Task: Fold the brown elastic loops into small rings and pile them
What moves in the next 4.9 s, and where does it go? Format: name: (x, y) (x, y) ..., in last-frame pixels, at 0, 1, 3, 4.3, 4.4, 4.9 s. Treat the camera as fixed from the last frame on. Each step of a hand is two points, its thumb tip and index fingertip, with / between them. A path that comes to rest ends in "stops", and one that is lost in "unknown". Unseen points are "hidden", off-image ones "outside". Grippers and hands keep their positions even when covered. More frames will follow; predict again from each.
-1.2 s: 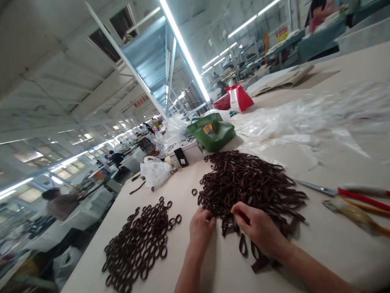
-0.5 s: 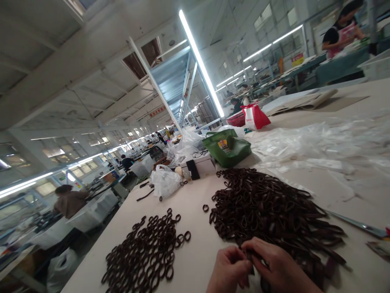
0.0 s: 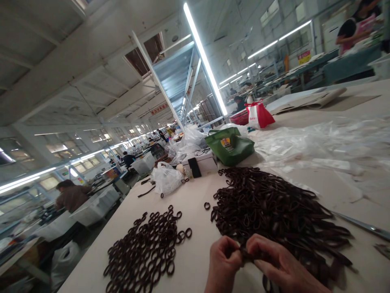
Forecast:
brown elastic loop: hidden hidden hidden hidden (228, 229) (247, 254)
left hand: (238, 255)/(238, 255) (242, 253)/(241, 252) (251, 177)/(242, 174) (224, 208)/(224, 203) (222, 215)/(223, 209) (238, 240)/(246, 237)
right hand: (254, 258)/(257, 264) (257, 248)/(252, 247) (261, 271)/(254, 269) (259, 259)/(251, 259) (257, 251)/(247, 248) (257, 254)/(242, 242)

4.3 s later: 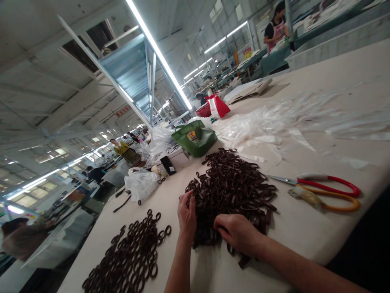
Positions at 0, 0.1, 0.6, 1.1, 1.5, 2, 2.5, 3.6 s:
brown elastic loop: hidden (197, 214) (212, 229) (210, 228) (214, 236) (216, 234) (216, 234) (218, 270)
left hand: (192, 197)/(193, 192) (190, 204)/(192, 198) (204, 221)/(213, 215) (208, 223)/(209, 227) (214, 234)/(217, 242) (212, 231)/(214, 239) (213, 226)/(212, 237) (222, 264)/(214, 263)
right hand: (223, 229)/(217, 232) (220, 224)/(213, 224) (218, 227)/(206, 221) (218, 233)/(214, 229) (220, 250)/(204, 228) (218, 247)/(205, 223) (220, 234)/(212, 232) (217, 224)/(211, 225)

